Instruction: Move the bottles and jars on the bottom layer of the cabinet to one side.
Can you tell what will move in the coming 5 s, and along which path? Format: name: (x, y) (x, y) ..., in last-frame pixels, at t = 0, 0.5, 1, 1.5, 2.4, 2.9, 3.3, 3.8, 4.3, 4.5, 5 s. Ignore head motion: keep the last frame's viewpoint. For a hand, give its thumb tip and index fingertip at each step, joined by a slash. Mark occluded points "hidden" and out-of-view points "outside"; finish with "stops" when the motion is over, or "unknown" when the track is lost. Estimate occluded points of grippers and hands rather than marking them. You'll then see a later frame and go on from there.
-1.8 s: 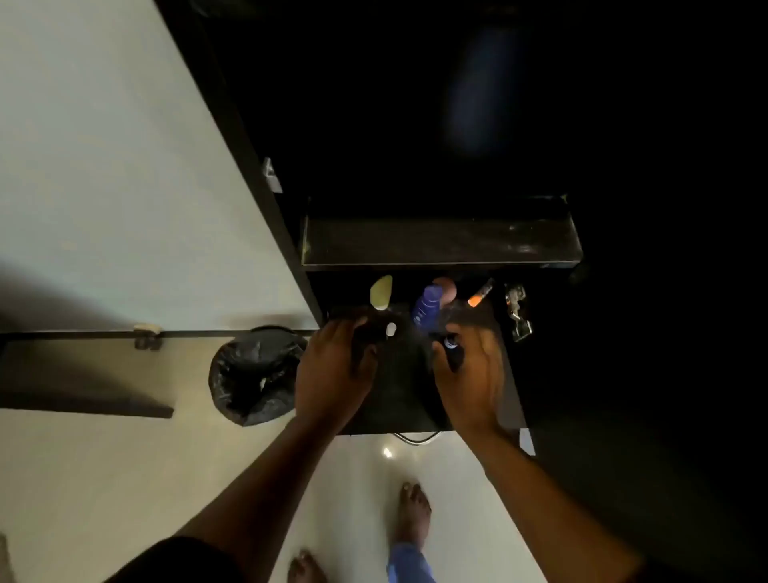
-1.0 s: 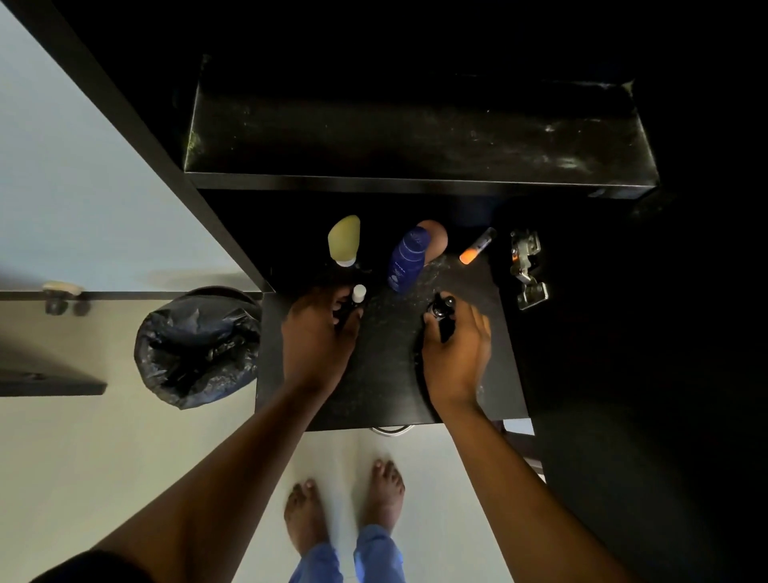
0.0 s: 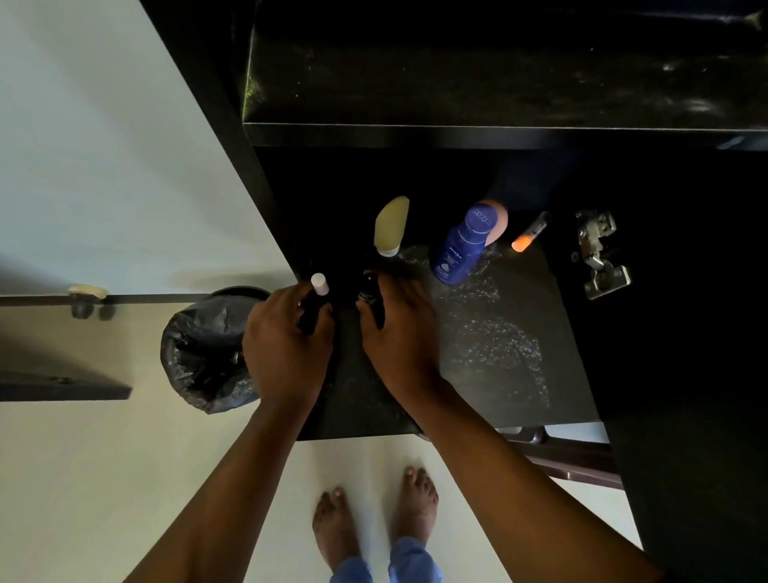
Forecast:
yellow tube: (391, 226) (391, 226) (398, 217) (413, 223) (325, 336) (315, 326) (310, 322) stops
blue lotion bottle: (463, 244) (463, 244) (461, 242) (466, 246) (413, 319) (372, 305) (373, 307) (421, 263) stops
left hand: (322, 304)/(315, 281) (356, 321)/(350, 307) (405, 218)/(383, 219) (401, 229)/(404, 219) (320, 353)/(328, 311) (307, 333)/(317, 300) (312, 336)/(303, 289) (430, 287)/(437, 261) (498, 261)/(477, 206) (445, 303)/(427, 251) (430, 326)/(420, 287)
right hand: (364, 300)/(373, 273) (439, 324)/(447, 302) (441, 270)/(477, 246) (453, 273)/(474, 254) (409, 347)/(424, 314) (374, 330)/(387, 302) (375, 337)/(389, 302) (496, 301)/(507, 266) (502, 265)/(523, 229) (493, 269)/(520, 235) (452, 275)/(456, 261)

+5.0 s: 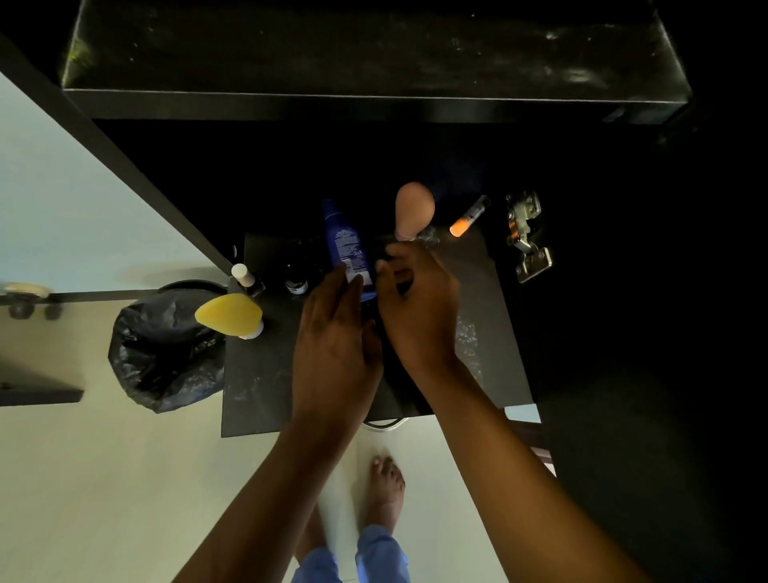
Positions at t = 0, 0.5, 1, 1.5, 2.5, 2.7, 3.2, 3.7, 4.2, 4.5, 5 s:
blue lotion bottle: (347, 250) (351, 261) (347, 280) (294, 294) (300, 301) stops
pink tube: (414, 210) (414, 210) (414, 210) (414, 210) (414, 210) (414, 210) (414, 209) (416, 233) (380, 367) (296, 385) (266, 365)
orange lip balm stick: (468, 216) (468, 216) (468, 216) (468, 216) (468, 216) (468, 216) (462, 240) (456, 266) (430, 327) (356, 355) (311, 351)
left hand: (365, 313)/(355, 274) (352, 317)/(352, 279) (336, 333)/(314, 286) (314, 378)/(282, 311) (397, 337)/(385, 295) (412, 284)/(375, 234) (419, 233)/(392, 204) (420, 258)/(397, 229) (384, 387)/(362, 350) (307, 407)/(278, 369) (278, 386)/(254, 347)
right hand: (386, 261)/(392, 247) (356, 272)/(365, 262) (346, 314)/(358, 280) (315, 325)/(315, 285) (439, 272)/(452, 236) (444, 254)/(454, 219) (454, 246)/(456, 224) (461, 291)/(472, 265) (419, 350)/(428, 324) (351, 366)/(353, 350) (313, 358)/(312, 340)

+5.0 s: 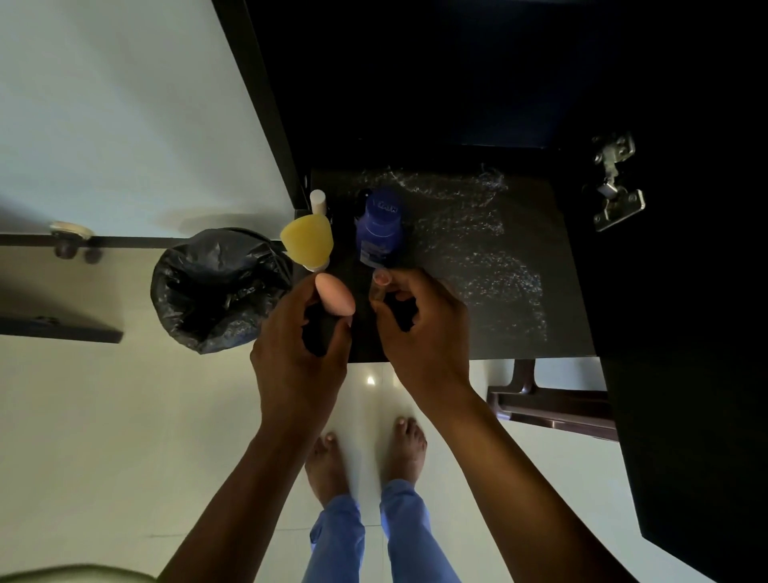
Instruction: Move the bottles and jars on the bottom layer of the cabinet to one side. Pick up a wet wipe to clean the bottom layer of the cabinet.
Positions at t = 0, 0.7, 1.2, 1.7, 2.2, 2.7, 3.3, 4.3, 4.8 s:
left hand: (345, 317)/(320, 278) (326, 366)/(243, 279) unknown
right hand: (379, 293)/(379, 275) (419, 314)/(431, 263) unknown

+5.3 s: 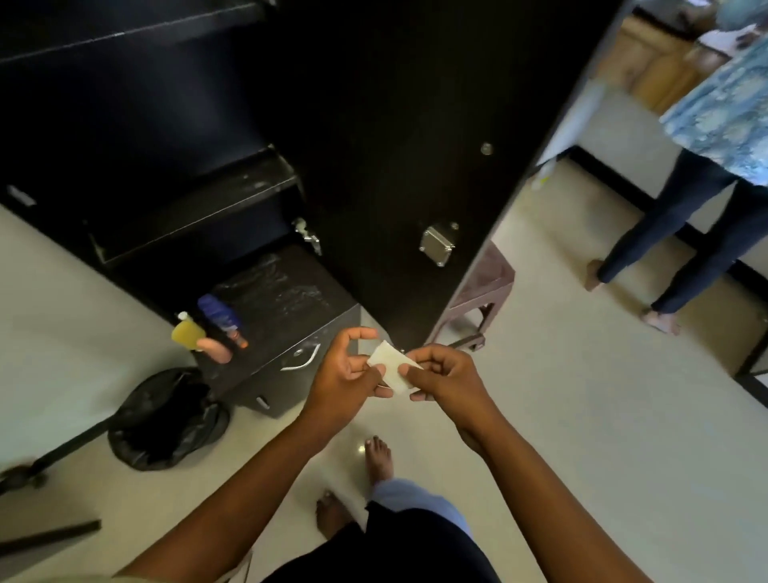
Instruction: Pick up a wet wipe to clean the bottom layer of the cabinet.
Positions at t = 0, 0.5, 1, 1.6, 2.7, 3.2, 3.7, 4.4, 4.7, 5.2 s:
folded white wet wipe: (394, 367) (306, 306) (280, 256) (269, 264) (252, 259) (288, 234) (308, 268) (284, 283) (278, 257) (288, 257)
left hand: (380, 369)/(376, 337) (299, 336)/(297, 321) (307, 337)/(280, 312) (302, 334)/(282, 316) (299, 326)/(282, 312) (296, 327)/(281, 312) (302, 328)/(277, 310) (315, 367)/(291, 337) stops
right hand: (403, 366)/(402, 363) (315, 305)/(314, 304) (288, 255)/(284, 253) (276, 277)/(274, 270) (251, 277)/(250, 266) (276, 252)/(288, 235) (298, 293)/(308, 273) (286, 305)/(284, 289) (274, 282)/(276, 263) (282, 280)/(286, 263)

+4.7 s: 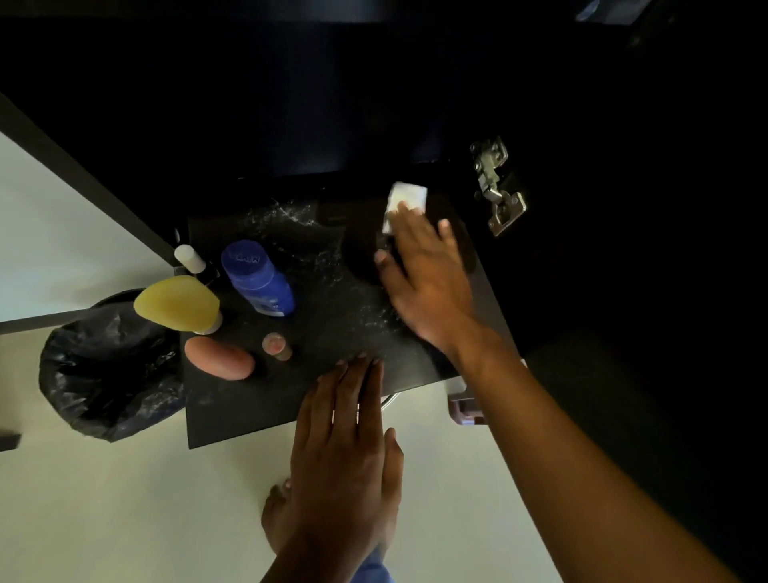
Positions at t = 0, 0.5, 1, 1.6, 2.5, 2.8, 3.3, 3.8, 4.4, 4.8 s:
folded white wet wipe: (406, 204) (425, 213) (463, 257) (477, 301) (468, 279) (336, 186) (364, 350) (383, 253) (394, 309) (425, 299)
left hand: (386, 443)/(366, 367) (389, 443)/(364, 368) (389, 440)/(363, 367) (389, 439)/(365, 365) (391, 480)/(340, 399) (390, 480)/(335, 401) (373, 467)/(331, 397) (371, 471)/(330, 398) stops
right hand: (382, 253)/(394, 214) (400, 256)/(412, 222) (424, 300)/(444, 263) (432, 359)/(455, 309) (434, 333)/(453, 289) (329, 234)/(329, 191) (382, 420)/(361, 364) (374, 310)/(375, 266) (388, 376)/(388, 324) (406, 366)/(412, 316)

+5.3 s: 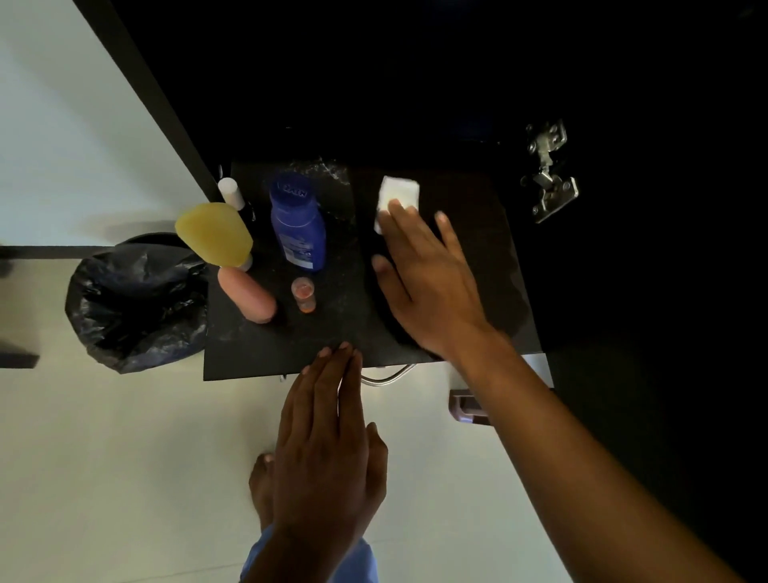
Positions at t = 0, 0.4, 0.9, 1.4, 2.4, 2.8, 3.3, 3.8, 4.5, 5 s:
pink tube: (246, 295) (246, 295) (246, 295) (246, 295) (246, 295) (246, 295) (246, 295) (246, 295) (278, 308) (441, 199)
orange lip balm stick: (304, 295) (304, 295) (304, 295) (304, 295) (304, 295) (304, 295) (304, 295) (304, 295) (328, 287) (484, 179)
folded white wet wipe: (397, 200) (386, 205) (497, 225) (497, 213) (381, 242) (345, 156) (340, 316) stops
left hand: (366, 439)/(345, 359) (369, 439)/(346, 355) (365, 434)/(343, 359) (362, 436)/(340, 360) (361, 440)/(343, 360) (366, 444)/(347, 361) (291, 404)/(298, 368) (273, 339)/(221, 297) (293, 335)/(268, 321) (439, 233)/(417, 203)
right hand: (382, 257)/(388, 217) (377, 267)/(381, 222) (448, 272)/(480, 237) (442, 254)/(482, 224) (374, 300)/(373, 257) (368, 210)/(341, 166) (333, 396)/(327, 338) (308, 308)/(327, 278) (318, 297)/(320, 286) (477, 179)/(488, 169)

